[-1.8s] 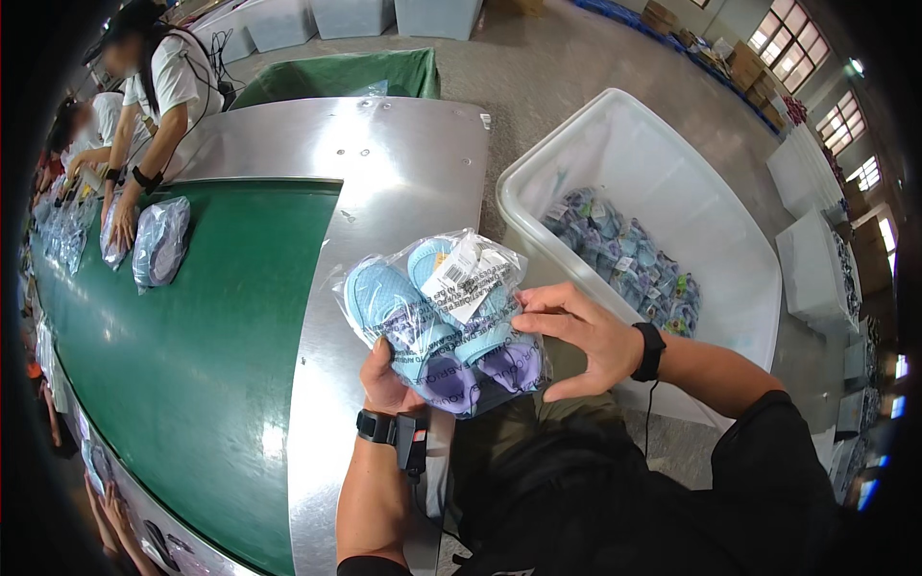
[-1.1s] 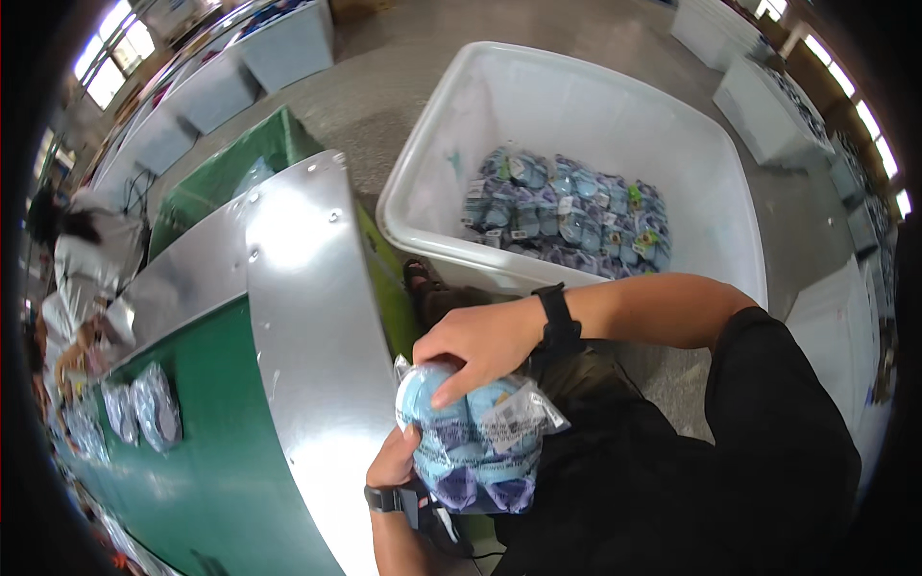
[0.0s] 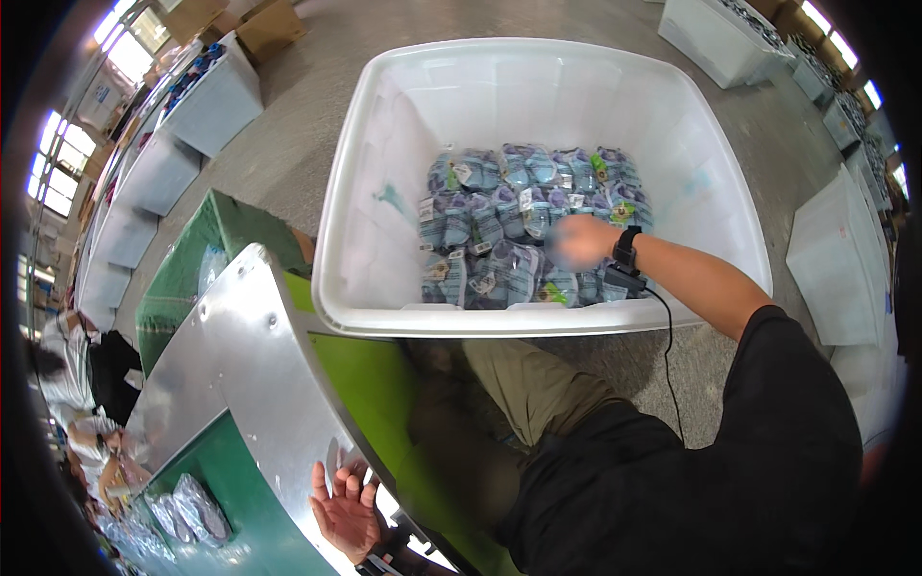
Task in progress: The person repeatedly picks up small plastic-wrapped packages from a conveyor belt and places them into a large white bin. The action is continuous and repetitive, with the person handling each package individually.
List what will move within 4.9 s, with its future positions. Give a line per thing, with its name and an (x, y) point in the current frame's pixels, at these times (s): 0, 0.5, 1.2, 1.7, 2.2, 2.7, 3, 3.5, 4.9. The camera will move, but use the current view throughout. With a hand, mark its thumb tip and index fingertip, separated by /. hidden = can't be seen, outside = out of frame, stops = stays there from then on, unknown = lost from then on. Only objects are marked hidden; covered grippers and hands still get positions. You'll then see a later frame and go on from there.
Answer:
bagged pair of blue and purple shoes: hidden outside outside outside (317, 547) (350, 501) (388, 483) (486, 532) hidden
left hand: (306, 497)/(316, 463) (342, 459)/(349, 429) (325, 437)/(326, 416) (322, 449)/(325, 424) (298, 494)/(308, 452) (325, 488)/(336, 468) (344, 498)/(372, 461) (396, 535)/(420, 462) (343, 479)/(358, 445)
right hand: (559, 245)/(562, 228) (346, 444)/(338, 427) outside outside (333, 526)/(287, 556) (408, 444)/(320, 439) (381, 415)/(337, 408) (473, 508)/(459, 462) (446, 258)/(447, 251)

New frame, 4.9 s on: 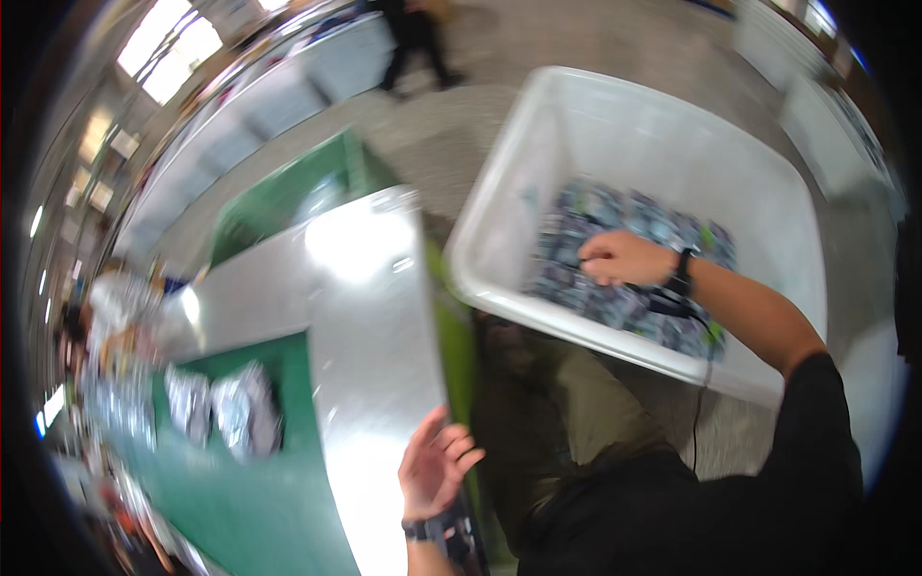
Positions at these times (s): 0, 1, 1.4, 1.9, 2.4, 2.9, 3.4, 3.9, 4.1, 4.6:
bagged pair of blue and purple shoes: (246, 412) (280, 401) (279, 416) (441, 431) (484, 431) (637, 294) (632, 220) (578, 218) hidden hidden
left hand: (410, 436)/(439, 409) (327, 436)/(332, 419) (324, 434)/(334, 412) (383, 435)/(414, 400) (409, 442)/(450, 400) (389, 437)/(441, 410) (387, 435)/(434, 413) (403, 429)/(449, 408) (408, 423)/(451, 403) (351, 421)/(378, 399)
right hand: (586, 268)/(584, 263) (275, 396)/(293, 349) (309, 403)/(259, 377) (499, 435)/(451, 405) (525, 434)/(516, 383) (663, 276)/(656, 271) (652, 194)/(654, 206) (599, 203)/(597, 202) (509, 232)/(503, 222) (228, 349)/(250, 334)

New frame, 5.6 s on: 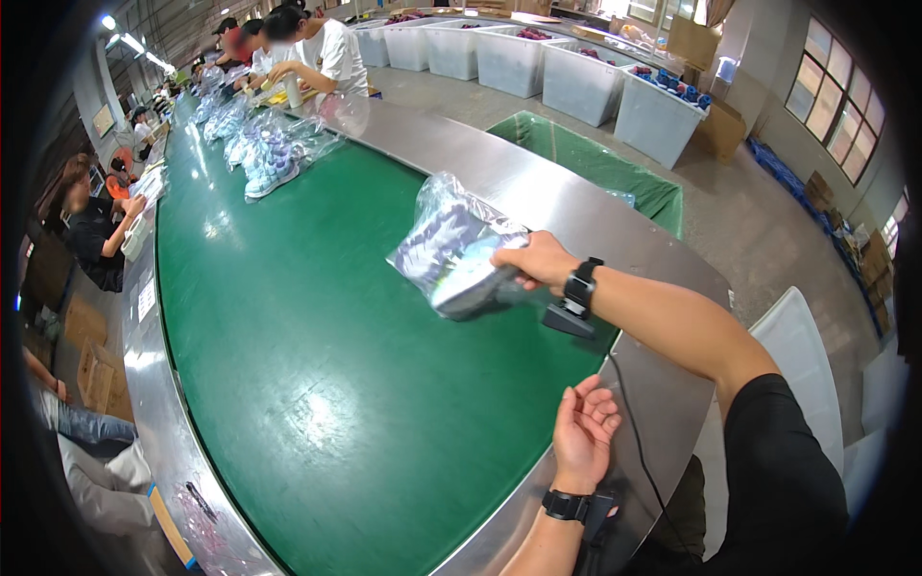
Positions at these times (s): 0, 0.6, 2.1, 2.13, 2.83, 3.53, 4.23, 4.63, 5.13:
bagged pair of blue and purple shoes: (457, 252) (685, 411) (790, 412) (789, 411) hidden hidden hidden hidden hidden
left hand: (565, 391)/(593, 379) (615, 396)/(656, 381) (648, 430)/(658, 426) (647, 431)/(658, 426) (657, 434)/(664, 427) stops
right hand: (495, 261)/(508, 262) (726, 447)/(744, 396) (801, 429)/(797, 436) (800, 428)/(797, 435) (722, 471)/(729, 459) stops

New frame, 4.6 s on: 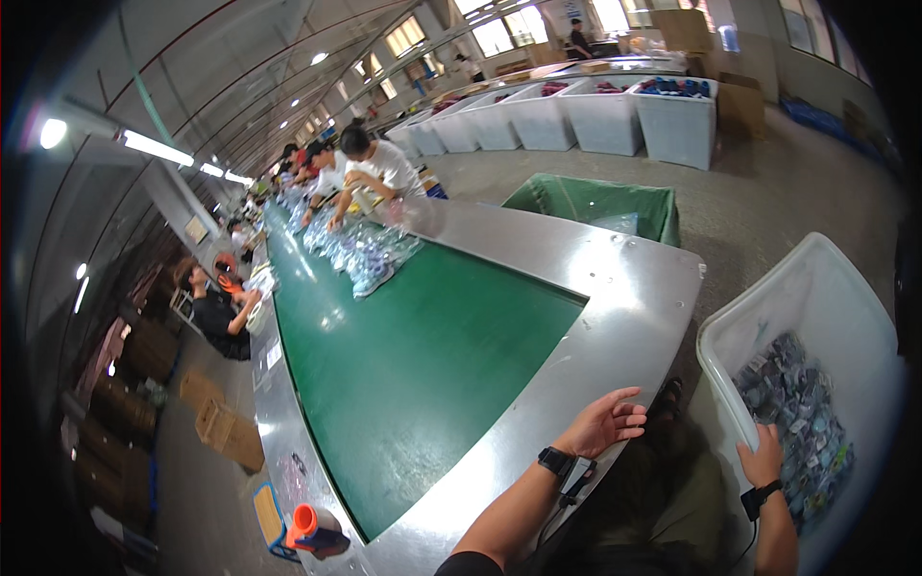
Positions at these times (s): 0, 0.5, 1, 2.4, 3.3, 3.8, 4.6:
left hand: (617, 393)/(640, 390) (612, 394)/(635, 391) (610, 394)/(634, 391) (610, 393)/(632, 390) (610, 392)/(632, 388) (613, 391)/(632, 387) (352, 322)/(350, 325)
right hand: (743, 448)/(757, 430) (739, 449)/(755, 432) (738, 449)/(755, 432) (738, 449)/(753, 432) (738, 448)/(755, 429) (740, 446)/(755, 429) (577, 375)/(570, 355)

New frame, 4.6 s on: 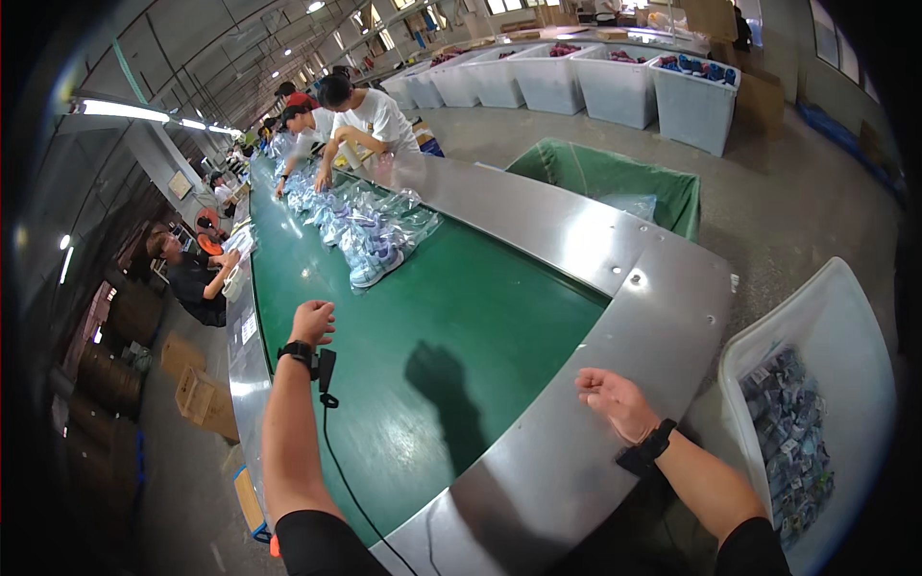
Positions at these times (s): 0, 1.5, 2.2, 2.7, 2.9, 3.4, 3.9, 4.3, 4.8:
bagged pair of blue and purple shoes: (376, 261) (538, 436) (531, 490) (562, 479) (590, 415) (623, 427) (620, 438) (604, 435) (603, 427)
left hand: (332, 305)/(331, 307) (482, 491)/(491, 490) (474, 399)/(471, 399) (448, 375)/(450, 379) (417, 331)/(424, 334) (512, 504)/(517, 499) (496, 532)/(495, 521) (526, 528)/(537, 527) (543, 549)/(548, 544)
right hand: (599, 397)/(590, 369) (576, 370)/(561, 361) (555, 388)/(555, 368) (566, 375)/(573, 382) (603, 303)/(610, 302) (681, 464)/(683, 457) (688, 515)/(696, 512) (581, 541)/(582, 534) (555, 552)/(562, 548)

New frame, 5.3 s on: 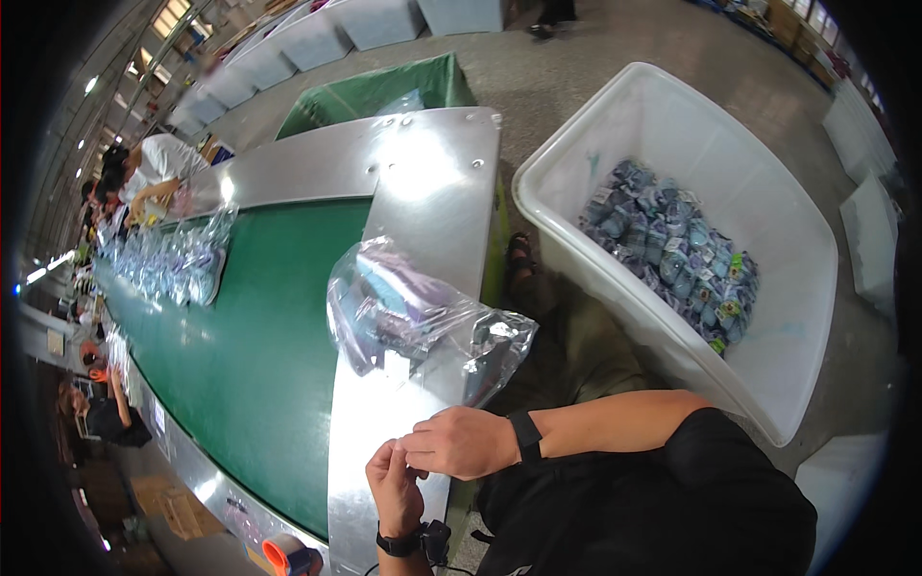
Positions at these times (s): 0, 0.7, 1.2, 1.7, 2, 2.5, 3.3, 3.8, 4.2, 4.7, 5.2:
bagged pair of blue and purple shoes: (403, 314) (399, 321) (404, 341) (417, 354) (416, 329) (711, 235) hidden hidden hidden hidden hidden
left hand: (394, 443)/(412, 451) (385, 439)/(350, 412) (357, 439)/(369, 443) (353, 388)/(346, 379) (406, 387)/(371, 363) (442, 376)/(440, 359) (384, 374)/(380, 361) (396, 335)/(408, 328) (378, 309)/(396, 297) (398, 294)/(410, 280) (402, 273)/(405, 263)
right hand: (428, 464)/(428, 457) (575, 316)/(550, 282) (469, 324)/(479, 336) (456, 308)/(477, 331) (466, 320)/(465, 324) (741, 212)/(735, 206) (668, 272)/(662, 262) (645, 244)/(641, 249) (659, 237)/(653, 241) (616, 210)/(613, 213) (442, 231)/(442, 235)

